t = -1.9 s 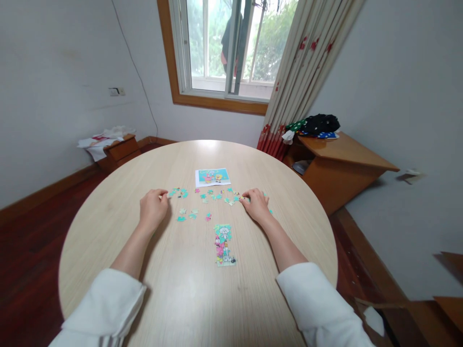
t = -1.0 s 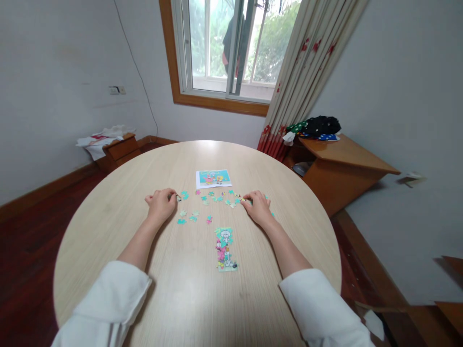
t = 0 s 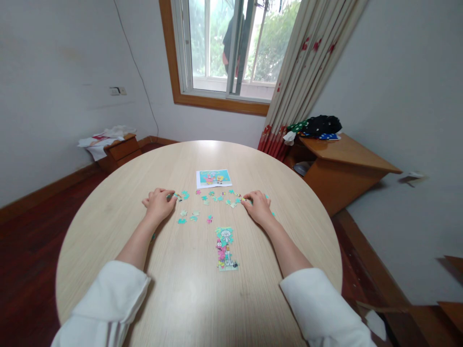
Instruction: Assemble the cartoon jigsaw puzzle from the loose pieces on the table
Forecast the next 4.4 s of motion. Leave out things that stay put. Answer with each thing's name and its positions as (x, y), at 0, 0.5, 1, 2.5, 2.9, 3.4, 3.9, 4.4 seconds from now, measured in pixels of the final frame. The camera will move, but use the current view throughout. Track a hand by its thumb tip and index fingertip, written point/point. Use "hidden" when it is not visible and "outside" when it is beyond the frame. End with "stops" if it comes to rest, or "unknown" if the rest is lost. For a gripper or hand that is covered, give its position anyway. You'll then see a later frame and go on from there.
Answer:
teal cartoon jigsaw piece: (175, 196) (176, 197) (175, 197) (176, 197) (180, 195) (210, 215) (218, 215) (229, 231)
left hand: (175, 196)/(175, 194) (174, 196)/(177, 195) (174, 198)/(176, 195) (179, 198)/(176, 196) (180, 192)/(180, 193) (211, 211)/(209, 207) (216, 211)/(211, 210) (218, 223)/(213, 225)
right hand: (243, 201)/(243, 200) (243, 201)/(243, 200) (243, 201)/(242, 199) (242, 201)/(243, 199) (242, 200)/(243, 200) (223, 209)/(220, 215) (217, 214)/(219, 216) (232, 230)/(233, 232)

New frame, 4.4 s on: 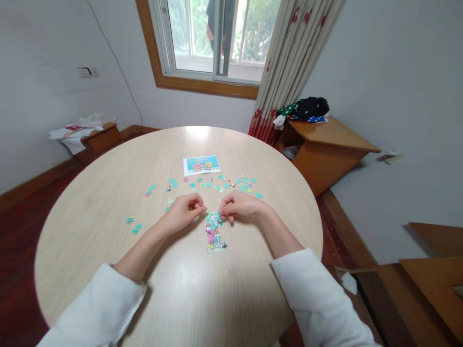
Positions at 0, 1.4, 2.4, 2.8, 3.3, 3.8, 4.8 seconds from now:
teal cartoon jigsaw piece: (218, 216) (223, 229) (224, 230) (224, 230) (223, 231) (224, 233) (228, 234)
left hand: (207, 208)/(202, 211) (211, 226)/(204, 227) stops
right hand: (221, 214)/(222, 216) (227, 228)/(229, 227) (228, 227)/(229, 227) (227, 227)/(229, 228) (227, 229)/(229, 228) (228, 230)/(230, 229) (233, 232)/(236, 231)

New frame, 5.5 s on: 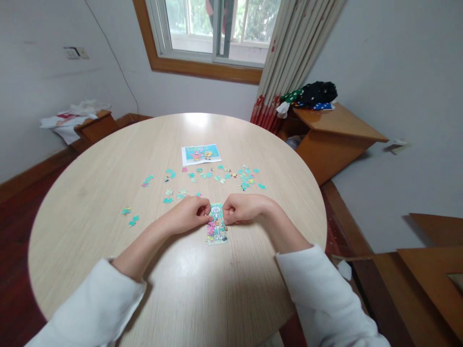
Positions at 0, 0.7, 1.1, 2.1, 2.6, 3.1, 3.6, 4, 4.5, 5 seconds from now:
left hand: (211, 218)/(203, 220) (215, 228)/(203, 223) (215, 228)/(203, 222) (215, 228)/(202, 223) (216, 228)/(202, 223) (213, 210)/(198, 214) (167, 174)/(162, 183) (157, 176)/(156, 181) (153, 176)/(150, 178) (142, 172)/(146, 176)
right hand: (227, 225)/(233, 224) (228, 227)/(232, 225) (227, 228)/(231, 225) (225, 232)/(232, 225) (226, 233)/(232, 223) (221, 193)/(231, 194) (227, 182)/(234, 185) (229, 179)/(235, 184) (227, 181)/(234, 186) (226, 183)/(234, 188)

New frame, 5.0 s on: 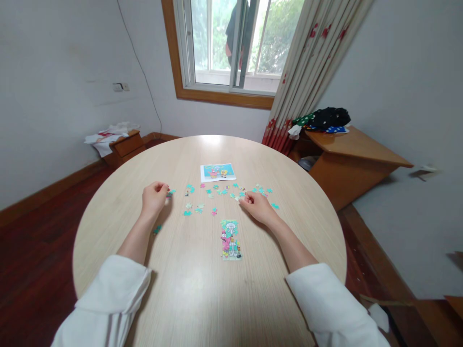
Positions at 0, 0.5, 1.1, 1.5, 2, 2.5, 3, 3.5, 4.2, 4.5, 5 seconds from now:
left hand: (166, 186)/(169, 189) (183, 195)/(189, 194) (184, 199)/(190, 198) (185, 199)/(189, 198) (185, 199)/(189, 198) (186, 199)/(189, 198) (186, 199)/(189, 198) (186, 199)/(189, 198) (179, 193)/(182, 195) (176, 191)/(180, 192) (167, 190)/(173, 191)
right hand: (240, 200)/(248, 206) (241, 201)/(248, 206) (244, 197)/(250, 203) (258, 186)/(263, 193) (261, 188)/(259, 191) (261, 192)/(254, 190) (262, 192)/(253, 191) (263, 199)/(253, 200) (258, 197)/(247, 193) stops

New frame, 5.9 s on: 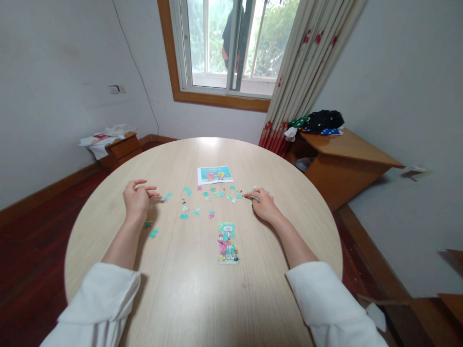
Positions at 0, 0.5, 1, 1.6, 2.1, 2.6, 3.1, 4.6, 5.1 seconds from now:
teal and yellow jigsaw piece: (148, 224) (148, 224) (148, 224) (151, 219) (150, 217) (149, 217) (150, 216) (227, 226) (235, 235)
left hand: (146, 191)/(146, 182) (147, 192)/(149, 185) (153, 219)/(149, 218) (153, 221)/(149, 220) (151, 219)/(147, 220) (148, 222)/(143, 222) (149, 221)/(146, 218) (226, 228)/(218, 236) (228, 237)/(218, 241)
right hand: (255, 199)/(243, 196) (254, 200)/(243, 198) (253, 200)/(243, 197) (253, 200)/(243, 197) (253, 200)/(242, 197) (252, 200)/(242, 197) (252, 201)/(242, 197) (226, 225)/(228, 227) (239, 235)/(238, 237)

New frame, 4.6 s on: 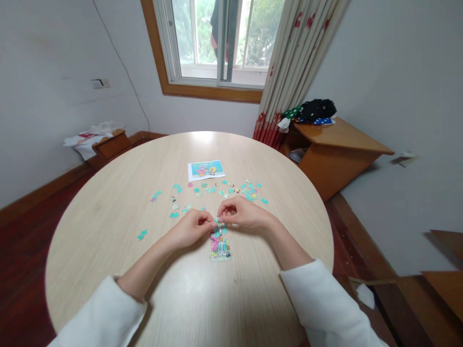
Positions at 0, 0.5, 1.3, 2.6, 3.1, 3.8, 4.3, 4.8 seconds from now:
teal and yellow jigsaw piece: (218, 223) (226, 231) (227, 235) (226, 236) (227, 240) stops
left hand: (218, 225)/(210, 233) (219, 233)/(210, 238) (218, 239)/(208, 242) (220, 239)/(209, 243) (209, 227)/(220, 229) (206, 229)/(215, 233) (207, 229)/(213, 238) (206, 235)/(214, 246)
right hand: (218, 222)/(220, 223) (231, 231)/(230, 232) (232, 233)/(233, 234) (229, 235)/(232, 232) (230, 193)/(238, 198) stops

